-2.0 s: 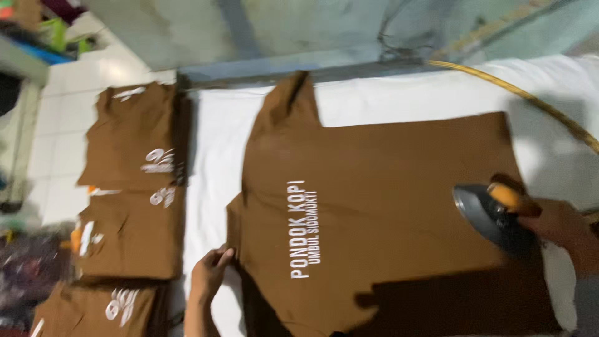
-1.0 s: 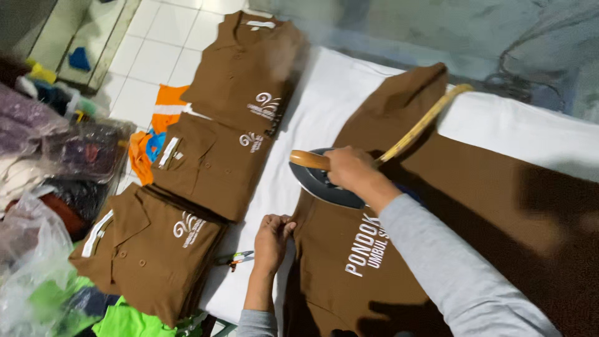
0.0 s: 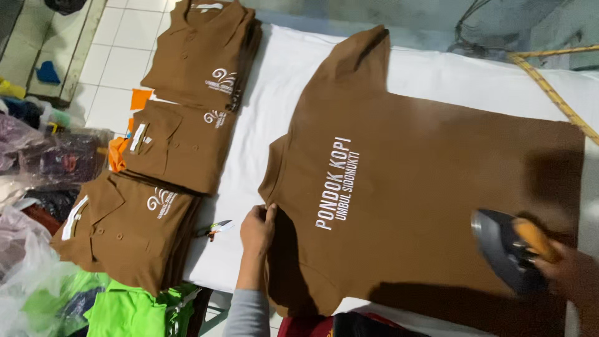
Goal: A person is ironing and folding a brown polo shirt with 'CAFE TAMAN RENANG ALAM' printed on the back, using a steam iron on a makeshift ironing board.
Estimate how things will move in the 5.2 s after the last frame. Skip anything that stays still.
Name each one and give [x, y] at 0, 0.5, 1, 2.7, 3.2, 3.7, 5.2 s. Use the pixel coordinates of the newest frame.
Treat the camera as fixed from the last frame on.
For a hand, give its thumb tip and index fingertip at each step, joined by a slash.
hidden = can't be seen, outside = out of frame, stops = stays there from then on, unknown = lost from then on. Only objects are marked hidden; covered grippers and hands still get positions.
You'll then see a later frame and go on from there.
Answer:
brown polo shirt with white back print: [416, 201] [413, 197] [399, 189] [404, 199] [424, 199] hidden [489, 230]
steam iron with wooden handle: [515, 251] [357, 200] [285, 169] [277, 232] [393, 244] [547, 330] [585, 334]
left hand: [274, 209]/[269, 216] [269, 213]/[270, 216] [269, 238]/[269, 232] [276, 288]/[269, 291] unknown
right hand: [530, 262]/[537, 243] [369, 205]/[371, 201] [279, 168]/[281, 161] [279, 250]/[272, 240] [407, 265]/[399, 261] outside outside

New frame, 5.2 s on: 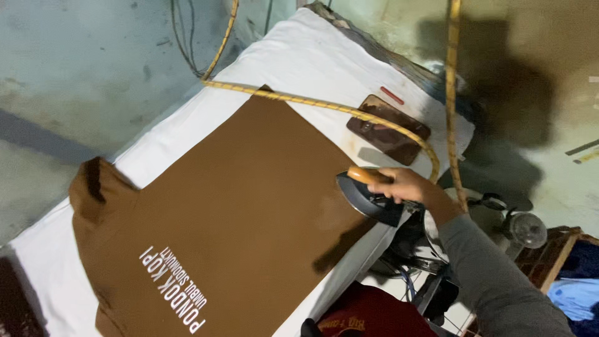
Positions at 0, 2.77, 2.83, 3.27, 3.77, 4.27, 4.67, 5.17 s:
brown polo shirt with white back print: [220, 234] [236, 232] [226, 226] [220, 209] [218, 214] [190, 237] [195, 233] [182, 241]
steam iron with wooden handle: [372, 192] [377, 142] stops
left hand: [141, 287]/[127, 286] outside outside [82, 326]/[100, 312] [216, 298]/[180, 287] outside outside [174, 331]/[144, 328]
right hand: [380, 186]/[375, 174] [384, 184]/[386, 183] [387, 183]/[374, 162] [344, 149]/[338, 149] [318, 183]/[320, 160] [223, 221]/[219, 217] [139, 273]/[140, 257] [137, 278]/[120, 267]

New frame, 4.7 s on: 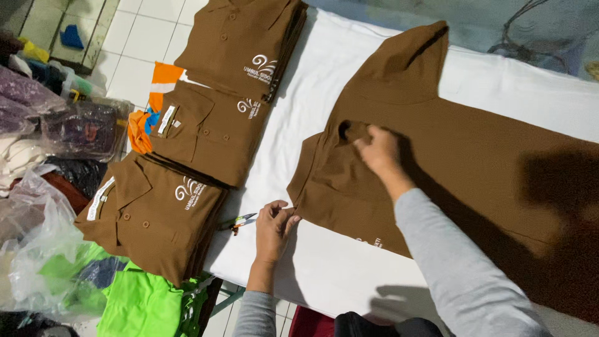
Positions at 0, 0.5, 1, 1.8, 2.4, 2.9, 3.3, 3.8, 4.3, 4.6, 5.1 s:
brown polo shirt with white back print: [445, 187] [449, 190] [456, 184] [457, 182] [453, 185] [451, 185] [456, 188] [484, 196] [453, 201] [452, 201] [452, 194]
left hand: [299, 221]/[294, 217] [352, 224]/[345, 197] [360, 180]/[361, 162] [388, 154]/[356, 120] [424, 211]/[400, 170] [338, 144]/[346, 161] [328, 181]/[326, 164] [357, 191]/[346, 162] [406, 211]/[409, 202] [402, 212]/[402, 203] [427, 262]/[430, 230]
right hand: [357, 145]/[367, 135] [374, 158]/[380, 139] [388, 142]/[388, 116] [402, 140]/[409, 129] [392, 144]/[399, 131] [363, 225]/[356, 203] [361, 195]/[374, 165] [368, 196]/[382, 165] [598, 281]/[595, 255] outside [580, 285]/outside

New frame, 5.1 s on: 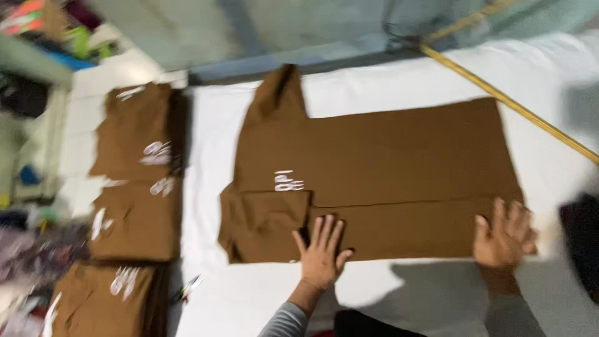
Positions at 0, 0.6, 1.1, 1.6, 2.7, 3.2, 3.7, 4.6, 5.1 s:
brown polo shirt with white back print: [370, 183] [370, 183] [378, 192] [378, 195] [372, 210] [370, 211] [371, 214] [361, 209] [368, 207]
left hand: [350, 255]/[340, 226] [269, 250]/[252, 230] [242, 178]/[237, 178] [236, 181]/[235, 168] [231, 181]/[235, 176] [229, 180]/[234, 180] [230, 178]/[235, 174] [321, 232]/[321, 202] [314, 232]/[321, 205]
right hand: [480, 222]/[501, 204] [480, 221]/[498, 202] [482, 182]/[478, 172] [450, 127]/[436, 104] [309, 147]/[324, 131] [307, 223]/[291, 224] [267, 203]/[268, 175] [521, 212]/[512, 218] [528, 213]/[539, 222]

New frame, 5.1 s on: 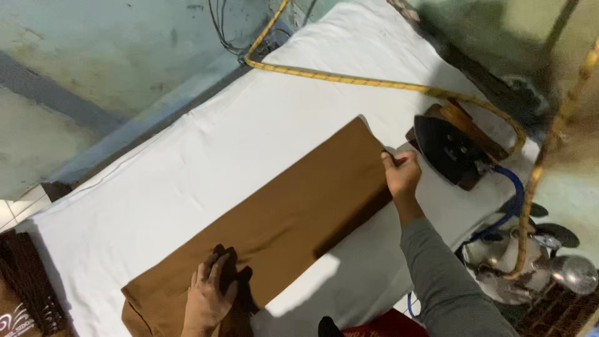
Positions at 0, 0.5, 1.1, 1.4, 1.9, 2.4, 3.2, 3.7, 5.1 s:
brown polo shirt with white back print: [276, 225] [291, 225] [291, 225] [278, 231] [271, 235] [274, 229] [280, 228] [281, 225] [279, 234]
left hand: [234, 287]/[227, 256] [223, 263]/[194, 241] [160, 301]/[136, 294] outside outside outside outside outside outside/[161, 311]
right hand: [385, 158]/[396, 161] [340, 152]/[347, 126] [330, 173]/[322, 155] outside outside [346, 317]/[356, 306] outside/[248, 335] outside [206, 280]/[218, 266]

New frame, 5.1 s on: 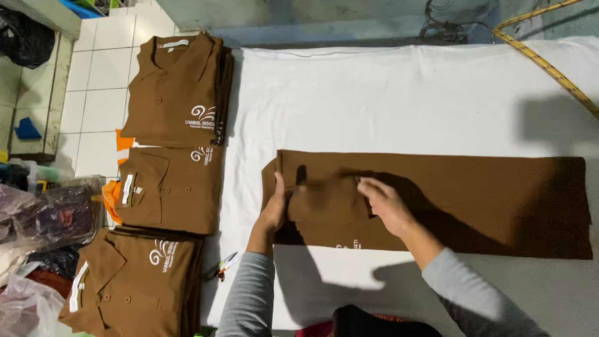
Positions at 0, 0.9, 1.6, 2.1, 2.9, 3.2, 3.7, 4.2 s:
left hand: [280, 170]/[313, 191] [301, 193]/[297, 193] [348, 224]/[319, 174] [351, 223]/[325, 173] [419, 222]/[402, 208] [428, 236]/[423, 201] [433, 233]/[423, 198] [307, 234]/[299, 230]
right hand: [358, 194]/[360, 191] [331, 221]/[330, 192] [343, 210]/[348, 180] [449, 212]/[472, 189] [514, 218]/[526, 197] [566, 202]/[583, 182] outside unknown

